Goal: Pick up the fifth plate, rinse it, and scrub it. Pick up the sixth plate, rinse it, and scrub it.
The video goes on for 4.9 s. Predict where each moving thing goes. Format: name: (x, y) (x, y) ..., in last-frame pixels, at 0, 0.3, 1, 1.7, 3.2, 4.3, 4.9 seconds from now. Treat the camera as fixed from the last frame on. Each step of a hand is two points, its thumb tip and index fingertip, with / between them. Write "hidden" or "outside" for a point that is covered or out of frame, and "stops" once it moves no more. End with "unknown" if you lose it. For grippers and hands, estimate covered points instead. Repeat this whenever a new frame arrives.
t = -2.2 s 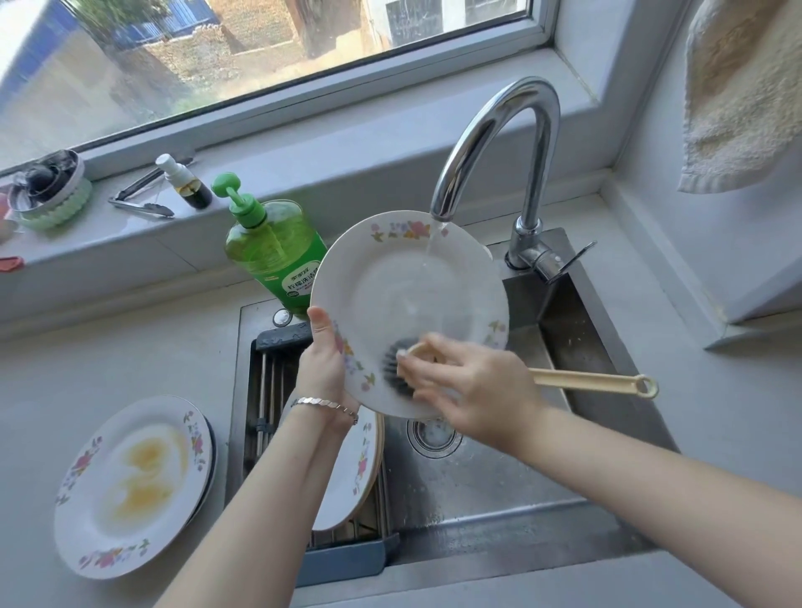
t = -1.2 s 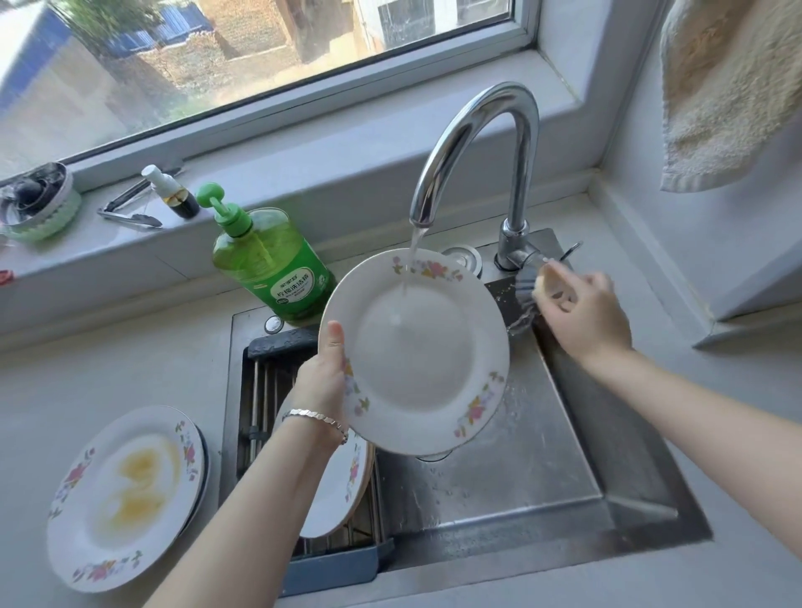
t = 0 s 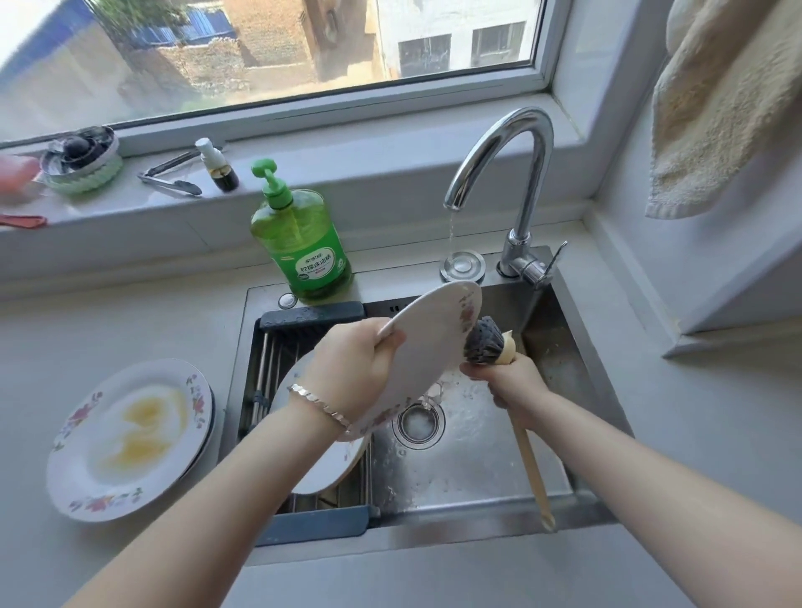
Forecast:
white floral plate: (414, 355) (322, 379) (339, 418) (326, 419) (309, 382) stops
white floral plate: (129, 439) (129, 439) (129, 439) (129, 439) (303, 357) (443, 316) (433, 308)
long-handled dish brush: (516, 424) (464, 433) (418, 405) (361, 364) (440, 358) (568, 307) (553, 311)
left hand: (398, 323)/(388, 358) (268, 351)/(261, 377) (290, 440)/(287, 473) (270, 460)/(276, 463) (221, 329)/(247, 352) (377, 274)/(382, 310) (375, 262)/(374, 309)
right hand: (460, 372)/(477, 366) (397, 380)/(413, 378) (369, 378)/(369, 385) (361, 370)/(360, 374) (380, 334)/(380, 334) (561, 250)/(561, 266) (448, 290)/(448, 270)

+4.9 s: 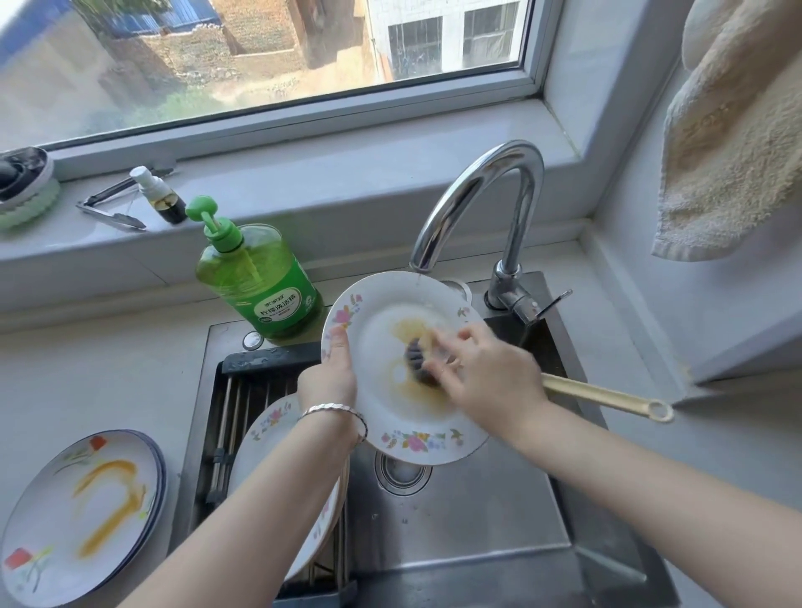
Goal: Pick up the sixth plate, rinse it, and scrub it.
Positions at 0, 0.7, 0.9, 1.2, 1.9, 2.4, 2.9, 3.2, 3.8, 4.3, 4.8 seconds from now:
white floral plate: (407, 367) (417, 384) (412, 382) (398, 374) (377, 357) (370, 363) (367, 391) (358, 399) (273, 364) (280, 312) (290, 314)
long-handled dish brush: (546, 382) (503, 387) (533, 370) (560, 374) (523, 434) (622, 436) (527, 310) (558, 431) (374, 414) (370, 366) (373, 360)
chrome faucet lever: (551, 305) (551, 305) (551, 305) (551, 305) (551, 305) (551, 305) (552, 287) (547, 299) stops
left hand: (337, 320)/(341, 366) (346, 333)/(353, 381) (341, 333)/(346, 384) (328, 330)/(331, 378) (307, 323)/(311, 364) (304, 325)/(307, 369) (311, 343)/(315, 392) (325, 333)/(311, 398) (184, 366)/(195, 404) (212, 180)/(220, 191) (220, 195)/(238, 209)
right hand: (422, 356)/(424, 325) (368, 372)/(366, 325) (412, 330)/(417, 291) (441, 330)/(450, 293) (387, 433)/(382, 385) (497, 396)/(507, 363) (511, 280)/(567, 275) (463, 370)/(488, 374) (336, 340)/(327, 337) (336, 286)/(321, 282) (345, 284)/(330, 278)

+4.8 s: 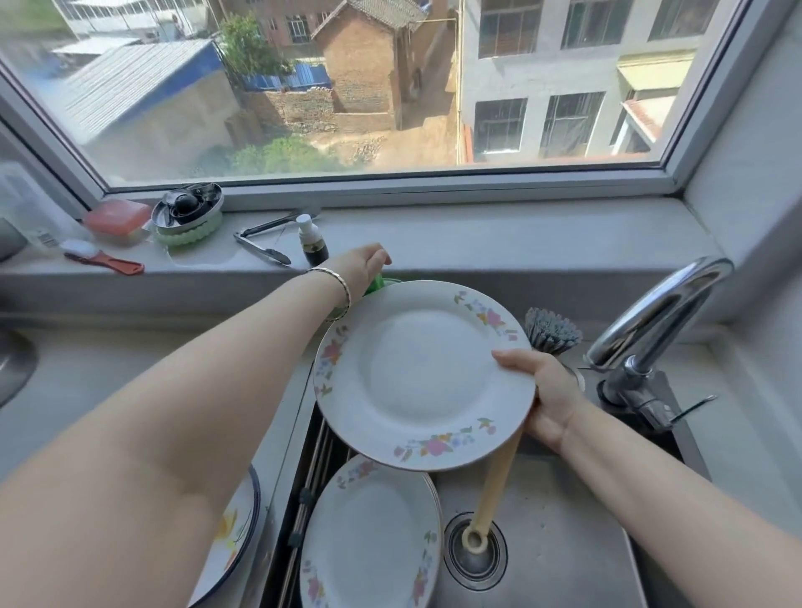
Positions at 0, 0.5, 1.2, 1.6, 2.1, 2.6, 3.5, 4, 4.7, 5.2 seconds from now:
white floral plate: (425, 375) (444, 399) (502, 581) (518, 587) outside outside outside (511, 566) (496, 517) outside
long-handled dish brush: (509, 444) (534, 472) (636, 508) outside outside outside outside (640, 562) outside outside
left hand: (379, 252)/(385, 265) (349, 255)/(326, 259) (402, 498)/(422, 520) (426, 503)/(428, 538) (453, 520)/(458, 588) (469, 537)/(475, 607) (449, 519)/outside (428, 498)/(420, 589) (406, 498)/(430, 560) (447, 478)/(466, 506)
right hand: (487, 357)/(473, 349) (507, 379)/(493, 372) (588, 504)/(601, 441) (559, 525)/(543, 476) (517, 597)/(500, 526) (483, 563)/(470, 496) (542, 584)/(536, 517) (603, 550)/(608, 495) (611, 528)/(617, 534) (632, 578)/(602, 568)

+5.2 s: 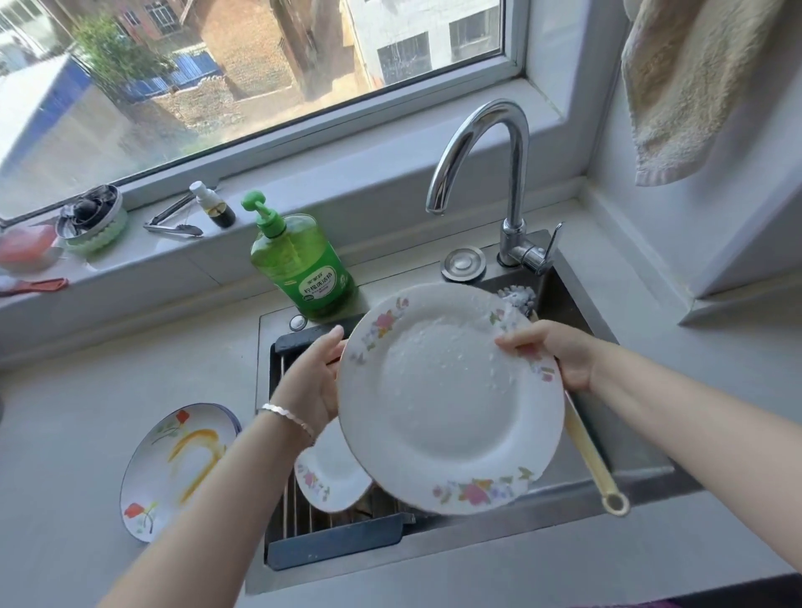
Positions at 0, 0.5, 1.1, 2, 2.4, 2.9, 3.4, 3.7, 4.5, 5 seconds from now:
white floral plate: (451, 397) (445, 456) (436, 404) (398, 352) (381, 334) (368, 336) (399, 363) (404, 370) (432, 375) (476, 338)
long-handled dish brush: (569, 411) (505, 285) (531, 379) (552, 392) (509, 345) (532, 438) (517, 381) (506, 395) (536, 439) (534, 394)
left hand: (349, 328)/(371, 345) (409, 398)/(399, 402) (397, 380)/(394, 385) (359, 351)/(346, 363) (347, 340)/(335, 351) (336, 347)/(324, 362) (351, 361)/(349, 376) (302, 358)/(348, 395) (344, 374)/(369, 383) (473, 441)/(462, 375)
right hand: (496, 351)/(479, 354) (467, 283)/(492, 258) (403, 376)/(402, 334) (423, 378)/(423, 338) (468, 343)/(473, 312) (403, 466)/(388, 417) (391, 396)/(382, 366) (384, 438)/(365, 395) (505, 327)/(499, 354) (521, 343)/(527, 334)

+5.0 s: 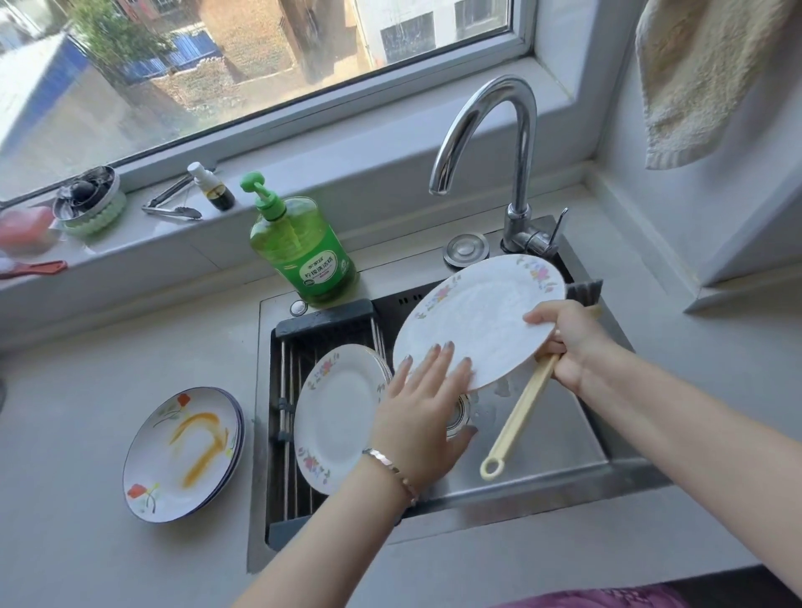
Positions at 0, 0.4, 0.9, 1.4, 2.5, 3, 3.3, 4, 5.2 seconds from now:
white floral plate: (479, 323) (465, 317) (451, 393) (443, 382) (415, 342) (458, 372) (447, 401) (424, 374) (373, 337)
long-handled dish brush: (536, 381) (547, 381) (571, 340) (568, 348) (527, 331) (570, 396) (519, 271) (493, 284) (572, 367)
left hand: (474, 427)/(464, 361) (446, 356)/(441, 378) (450, 373)/(429, 377) (446, 374)/(424, 364) (398, 346)/(383, 339) (394, 322)/(411, 337) (394, 335)/(395, 363) (393, 340)/(378, 388) (301, 315)/(307, 348)
right hand: (524, 329)/(531, 320) (499, 264)/(510, 299) (453, 302)/(455, 288) (440, 320)/(439, 295) (504, 315)/(511, 324) (514, 306)/(472, 322) (471, 270)/(492, 260) (467, 277)/(470, 277) (457, 324)/(467, 334)

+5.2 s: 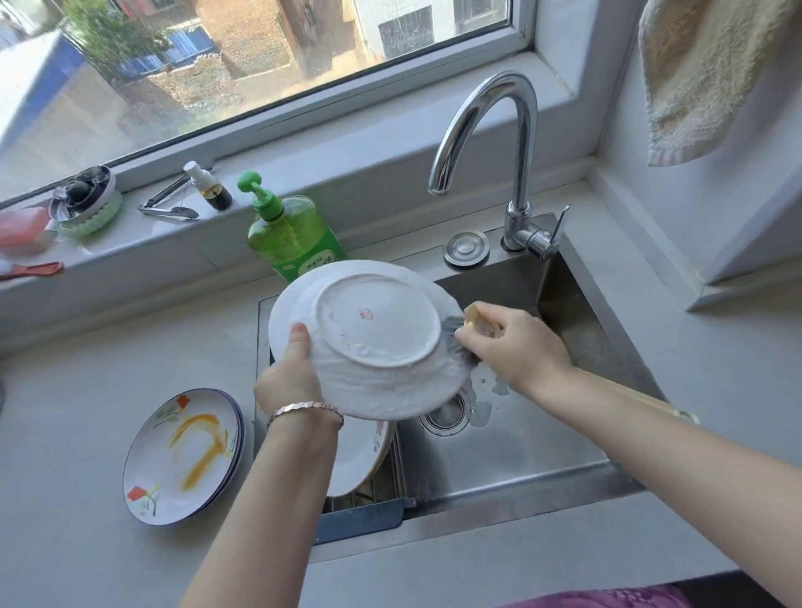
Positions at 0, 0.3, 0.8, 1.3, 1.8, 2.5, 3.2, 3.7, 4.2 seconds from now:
white floral plate: (372, 338) (367, 341) (386, 351) (422, 375) (413, 367) (436, 396) (442, 380) (415, 316) (426, 290)
long-handled dish brush: (574, 369) (580, 370) (554, 376) (542, 370) (583, 365) (537, 354) (575, 328) (586, 358) (549, 246)
chrome faucet lever: (559, 226) (559, 226) (559, 226) (559, 226) (559, 226) (559, 226) (559, 226) (559, 226) (560, 208)
left hand: (299, 317)/(305, 351) (304, 321)/(312, 360) (331, 318)/(327, 366) (369, 334)/(369, 372) (357, 328)/(359, 366) (390, 345)/(390, 378) (404, 329)/(397, 361) (364, 284)/(365, 315) (391, 259)/(393, 288)
right hand: (457, 325)/(468, 335) (452, 338)/(457, 344) (423, 363)/(421, 356) (413, 356)/(413, 353) (454, 347)/(460, 355) (407, 349)/(406, 337) (455, 296)/(462, 296) (475, 318)/(485, 322) (539, 216)/(551, 254)

